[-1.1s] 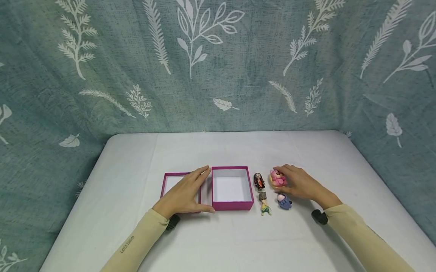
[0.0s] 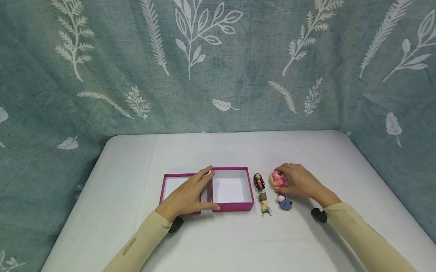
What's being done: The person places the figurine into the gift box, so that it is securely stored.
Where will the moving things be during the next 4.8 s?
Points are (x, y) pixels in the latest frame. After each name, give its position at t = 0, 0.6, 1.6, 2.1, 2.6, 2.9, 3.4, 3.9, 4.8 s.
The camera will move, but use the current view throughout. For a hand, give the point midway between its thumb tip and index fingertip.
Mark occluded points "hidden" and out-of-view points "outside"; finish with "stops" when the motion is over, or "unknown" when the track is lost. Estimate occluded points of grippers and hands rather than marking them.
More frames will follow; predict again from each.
pink bear figurine on yellow base: (278, 180) (274, 174) (244, 177) (239, 178) (238, 179) (239, 180) stops
right hand: (279, 179) (275, 174) (245, 177) (240, 178) (239, 179) (239, 180) (238, 182) stops

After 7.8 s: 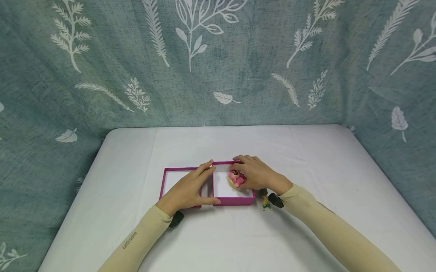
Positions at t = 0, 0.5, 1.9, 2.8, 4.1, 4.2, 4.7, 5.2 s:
right hand: (238, 178) (237, 178) (248, 175) (286, 180) (284, 191) stops

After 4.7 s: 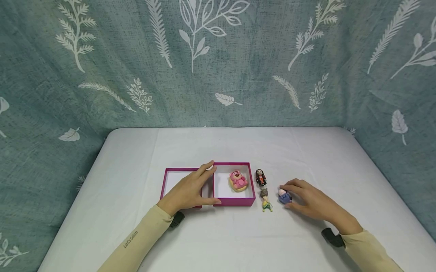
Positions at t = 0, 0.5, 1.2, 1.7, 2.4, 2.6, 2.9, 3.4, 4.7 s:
blue donkey figurine: (285, 197) (285, 197) (284, 197) (286, 192) (281, 188) (277, 186) (268, 183) (248, 183) (232, 186)
right hand: (284, 194) (284, 195) (283, 195) (285, 190) (281, 185) (278, 183) (271, 181) (250, 182) (235, 185)

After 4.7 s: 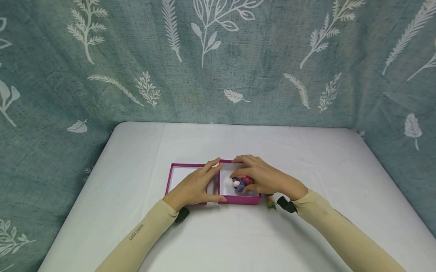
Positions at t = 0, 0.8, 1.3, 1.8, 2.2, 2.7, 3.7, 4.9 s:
blue donkey figurine: (239, 184) (242, 189) (244, 189) (243, 191) stops
right hand: (242, 184) (245, 189) (246, 189) (246, 191) stops

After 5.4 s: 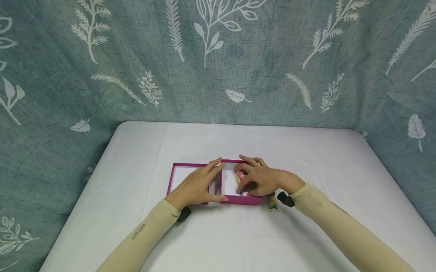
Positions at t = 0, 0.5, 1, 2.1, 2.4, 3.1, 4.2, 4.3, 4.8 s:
right hand: (246, 192) (251, 190) (256, 181) (283, 171) (281, 176) (275, 174) (269, 173) stops

